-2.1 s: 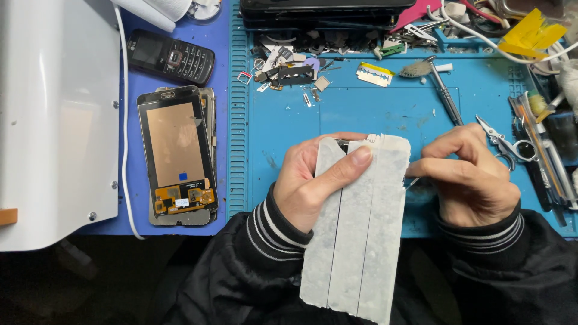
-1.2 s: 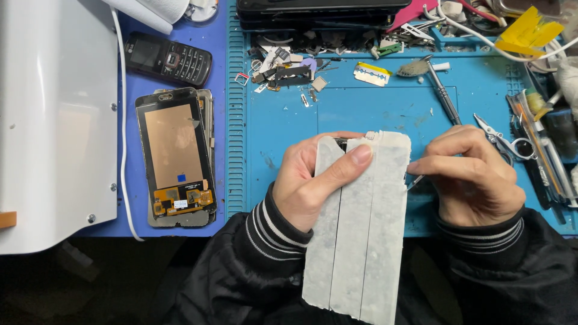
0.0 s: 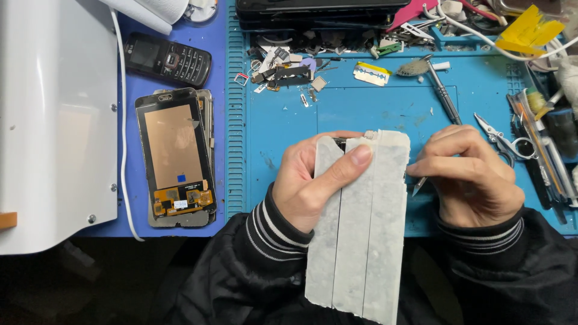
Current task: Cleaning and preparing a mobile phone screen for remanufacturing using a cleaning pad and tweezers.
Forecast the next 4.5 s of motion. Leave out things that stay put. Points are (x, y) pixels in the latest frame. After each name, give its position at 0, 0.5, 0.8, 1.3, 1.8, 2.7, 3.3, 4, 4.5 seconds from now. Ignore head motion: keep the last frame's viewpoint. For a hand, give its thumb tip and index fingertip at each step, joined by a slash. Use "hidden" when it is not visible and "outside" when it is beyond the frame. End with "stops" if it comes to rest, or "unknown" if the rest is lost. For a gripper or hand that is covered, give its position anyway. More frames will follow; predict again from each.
phone screen covered in masking tape: (358, 224) (358, 228) (347, 208) (359, 219) (351, 214) (352, 208) (354, 209) (343, 196) (354, 207)
metal tweezers: (421, 183) (413, 191) (415, 187) (418, 181) (401, 193) (414, 177) (411, 175) (410, 180) (408, 181)
left hand: (362, 156)/(373, 146) (368, 161)/(379, 152) (336, 138)/(351, 126) (361, 151)/(370, 141) (348, 146)/(360, 134) (347, 143)/(356, 130) (354, 147)/(360, 133) (322, 131)/(330, 118) (347, 142)/(355, 127)
right hand: (417, 170)/(418, 170) (405, 190)/(406, 181) (403, 202)/(390, 195) (419, 168)/(416, 170) (407, 192)/(397, 188) (419, 169)/(412, 170) (408, 173)/(404, 170) (416, 177)/(406, 178) (415, 168)/(408, 170)

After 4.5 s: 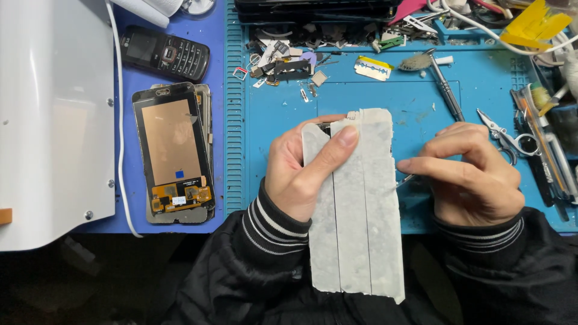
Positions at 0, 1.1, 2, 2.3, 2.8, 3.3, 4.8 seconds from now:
metal tweezers: (408, 178) (410, 180) (405, 196) (408, 182) (415, 183) (409, 193) (407, 190)
left hand: (347, 138)/(355, 122) (353, 140)/(363, 126) (355, 148)/(366, 133) (331, 129)/(341, 115) (357, 140)/(366, 127) (361, 148)/(369, 132) (356, 143)/(364, 132)
right hand: (415, 164)/(408, 167) (412, 167)/(407, 168) (402, 197)/(393, 185) (412, 176)/(401, 175) (410, 174)/(412, 170) (408, 190)/(400, 179) (422, 183)/(414, 186)

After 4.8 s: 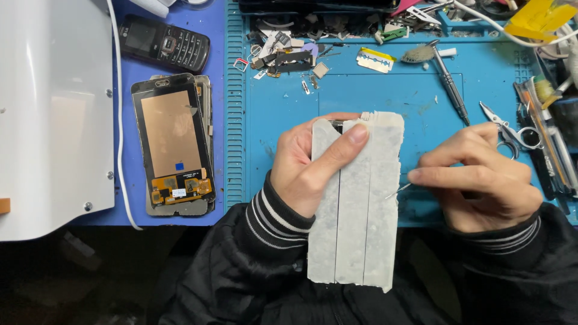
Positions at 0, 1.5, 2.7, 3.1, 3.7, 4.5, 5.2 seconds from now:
phone screen covered in masking tape: (356, 200) (374, 171) (380, 174) (383, 174) (380, 172) (384, 173) (370, 158)
metal tweezers: (409, 184) (450, 160) (428, 170) (436, 170) (442, 168) (434, 171) (495, 148)
left hand: (358, 136)/(366, 125) (375, 157)/(384, 151) (383, 168)/(388, 164) (385, 167)/(389, 161) (384, 165)/(389, 160) (383, 167)/(389, 161) (375, 154)/(378, 147)
right hand: (424, 177)/(416, 180) (449, 152)/(476, 143) (431, 167)/(445, 171) (437, 163)/(453, 168) (443, 160)/(466, 164) (436, 168)/(455, 162) (440, 158)/(436, 134)

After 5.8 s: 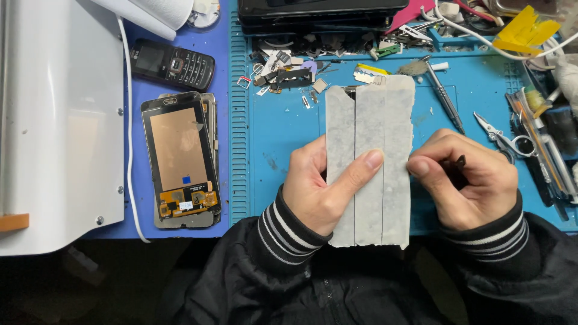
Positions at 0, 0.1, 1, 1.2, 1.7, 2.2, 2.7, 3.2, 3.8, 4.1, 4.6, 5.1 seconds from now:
phone screen covered in masking tape: (369, 163) (366, 163) (356, 159) (353, 158) (357, 163) (370, 175) (377, 185) (368, 176) (374, 183) (375, 183) (365, 176) (366, 174)
metal tweezers: (460, 163) (456, 162) (455, 164) (452, 160) (424, 142) (416, 167) (420, 181) (418, 173) (423, 182) (422, 185) (446, 174) (413, 190)
left hand: (372, 161)/(375, 155) (369, 159)/(372, 153) (357, 152)/(363, 141) (354, 150)/(360, 139) (362, 155)/(364, 141) (383, 174)/(380, 155) (388, 182)/(390, 165) (380, 175)/(384, 158) (387, 182)/(390, 163) (387, 183)/(390, 163) (375, 173)/(378, 156) (378, 173)/(382, 157)
right hand: (414, 161)/(417, 172) (419, 157)/(420, 168) (411, 151)/(422, 160) (417, 153)/(414, 127) (425, 157)/(418, 135) (431, 167)/(421, 162) (421, 177)/(417, 171) (430, 174)/(421, 171) (417, 171)/(424, 174) (415, 177)/(420, 176) (438, 166)/(434, 167) (413, 183)/(409, 181)

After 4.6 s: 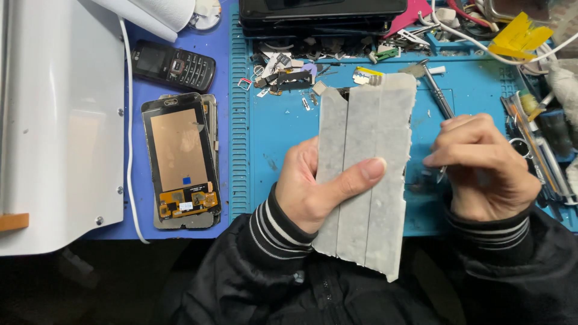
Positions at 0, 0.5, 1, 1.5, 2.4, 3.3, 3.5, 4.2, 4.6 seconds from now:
phone screen covered in masking tape: (363, 174) (364, 173) (359, 168) (364, 173) (358, 169) (353, 157) stops
metal tweezers: (443, 172) (410, 189) (420, 183) (406, 195) (403, 191) (407, 189) (419, 184) (406, 186) (406, 185)
left hand: (373, 171)/(376, 155) (376, 172)/(379, 155) (372, 166)/(373, 154) (373, 169)/(374, 156) (367, 165)/(366, 157) (364, 156)/(362, 151) (367, 159)/(364, 152) (358, 149)/(357, 144) (362, 152)/(361, 146)
right hand: (434, 164)/(430, 166) (410, 181)/(406, 179) (422, 165)/(422, 168) (410, 193)/(398, 188) (407, 185)/(401, 183) (427, 183)/(409, 182) (429, 175)/(417, 171) (409, 175)/(402, 176) (408, 179)/(399, 175)

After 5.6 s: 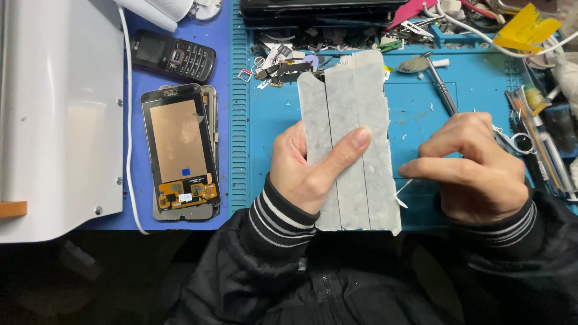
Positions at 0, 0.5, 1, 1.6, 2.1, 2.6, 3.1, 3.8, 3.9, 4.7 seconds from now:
phone screen covered in masking tape: (350, 146) (339, 137) (341, 139) (325, 129) (318, 122) (322, 126) (372, 154) (376, 170) (378, 174) (363, 179)
metal tweezers: (408, 182) (397, 199) (395, 188) (437, 163) (426, 179) (428, 199) (548, 207) hidden hidden hidden
left hand: (359, 140)/(359, 130) (348, 132)/(349, 127) (348, 129)/(349, 121) (326, 118)/(328, 117) (330, 116)/(325, 116) (333, 114)/(328, 108) (377, 170)/(373, 140) (372, 197)/(370, 164) (372, 202)/(372, 170) (365, 204)/(355, 181)
right hand: (417, 173)/(408, 173) (424, 193)/(405, 189) (405, 179)/(396, 180) (437, 155)/(436, 157) (391, 192)/(393, 183) (402, 202)/(393, 199) (484, 191)/(497, 188) (542, 229)/(532, 218) (536, 235)/(529, 231) (537, 144)/(527, 131)

